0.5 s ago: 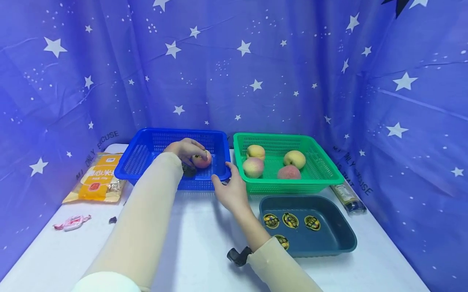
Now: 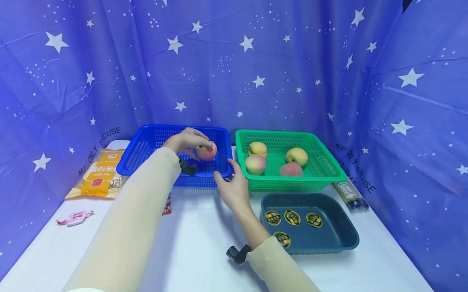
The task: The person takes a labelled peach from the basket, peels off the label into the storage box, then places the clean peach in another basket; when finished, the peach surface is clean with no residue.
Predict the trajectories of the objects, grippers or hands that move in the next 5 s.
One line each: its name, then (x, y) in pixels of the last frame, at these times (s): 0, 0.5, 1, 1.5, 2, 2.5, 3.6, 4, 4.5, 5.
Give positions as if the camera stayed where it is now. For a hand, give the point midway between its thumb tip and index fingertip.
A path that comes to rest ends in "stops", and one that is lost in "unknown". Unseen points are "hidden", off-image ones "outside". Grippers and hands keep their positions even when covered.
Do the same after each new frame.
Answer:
yellow-pink peach: (206, 151) (210, 148) (207, 180) (208, 214) (212, 226) stops
round black and yellow label: (202, 146) (206, 139) (199, 174) (204, 210) (210, 222) (210, 220) (209, 221) (213, 225) (243, 223) (276, 221)
left hand: (221, 144) (222, 142) (216, 174) (222, 211) (226, 224) stops
right hand: (233, 165) (233, 165) (234, 164) (234, 164) (234, 164) (234, 170) (218, 217) (227, 221) (253, 217) (285, 213)

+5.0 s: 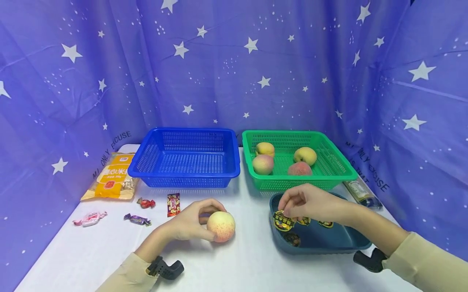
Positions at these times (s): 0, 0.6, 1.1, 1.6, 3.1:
yellow-pink peach: (221, 227) (220, 227) (220, 227) (221, 228) (273, 167)
round black and yellow label: (284, 221) (310, 234) (318, 238) stops
left hand: (232, 225) (231, 225) (231, 225) (232, 227) (285, 166)
right hand: (293, 213) (320, 225) (328, 230) (327, 217) (354, 167)

